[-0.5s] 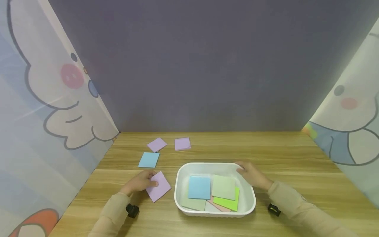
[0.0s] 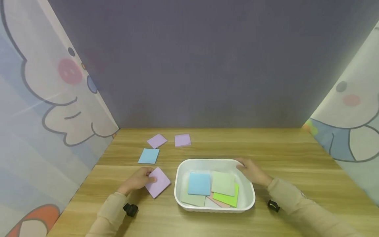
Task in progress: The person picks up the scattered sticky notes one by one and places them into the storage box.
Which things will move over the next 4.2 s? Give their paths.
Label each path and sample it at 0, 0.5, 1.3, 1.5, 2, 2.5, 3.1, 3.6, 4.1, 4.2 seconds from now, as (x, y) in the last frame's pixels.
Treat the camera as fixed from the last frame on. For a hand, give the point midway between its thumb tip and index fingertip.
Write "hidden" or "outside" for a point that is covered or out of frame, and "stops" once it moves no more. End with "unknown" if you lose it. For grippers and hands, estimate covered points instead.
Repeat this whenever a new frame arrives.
purple sticky note pad: (158, 182) (156, 176) (157, 168) (156, 168) (161, 167) (172, 169) (178, 167) (184, 168) (188, 175) (188, 176)
left hand: (154, 181) (151, 174) (150, 165) (149, 165) (155, 165) (167, 167) (172, 166) (179, 167) (183, 173) (184, 174)

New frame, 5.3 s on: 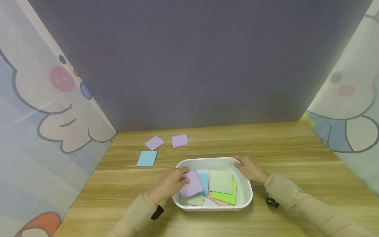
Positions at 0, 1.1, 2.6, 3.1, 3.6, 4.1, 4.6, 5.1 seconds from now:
left hand: (190, 181) (195, 180) (194, 179) (194, 180) (195, 183) (186, 182) (163, 167) (147, 154)

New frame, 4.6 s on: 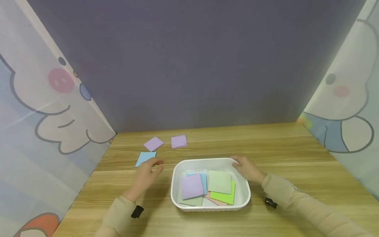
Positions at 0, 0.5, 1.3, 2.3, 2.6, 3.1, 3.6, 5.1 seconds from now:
left hand: (161, 167) (146, 154) (142, 159) (147, 157) (145, 158) (141, 159) (139, 161) (139, 153)

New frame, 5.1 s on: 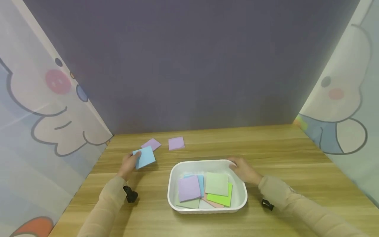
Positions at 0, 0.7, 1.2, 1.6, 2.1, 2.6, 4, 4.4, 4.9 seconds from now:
blue sticky note pad: (144, 157) (160, 155) (172, 159) (179, 166) (187, 174) (194, 183) (197, 189) stops
left hand: (136, 154) (156, 150) (170, 153) (178, 160) (188, 167) (196, 179) (197, 184) stops

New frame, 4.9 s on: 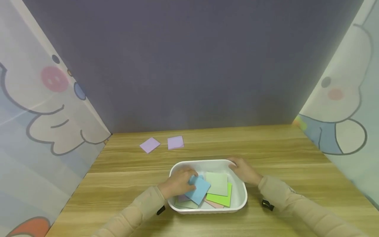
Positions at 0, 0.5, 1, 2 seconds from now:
left hand: (196, 186) (192, 183) (167, 154) unknown

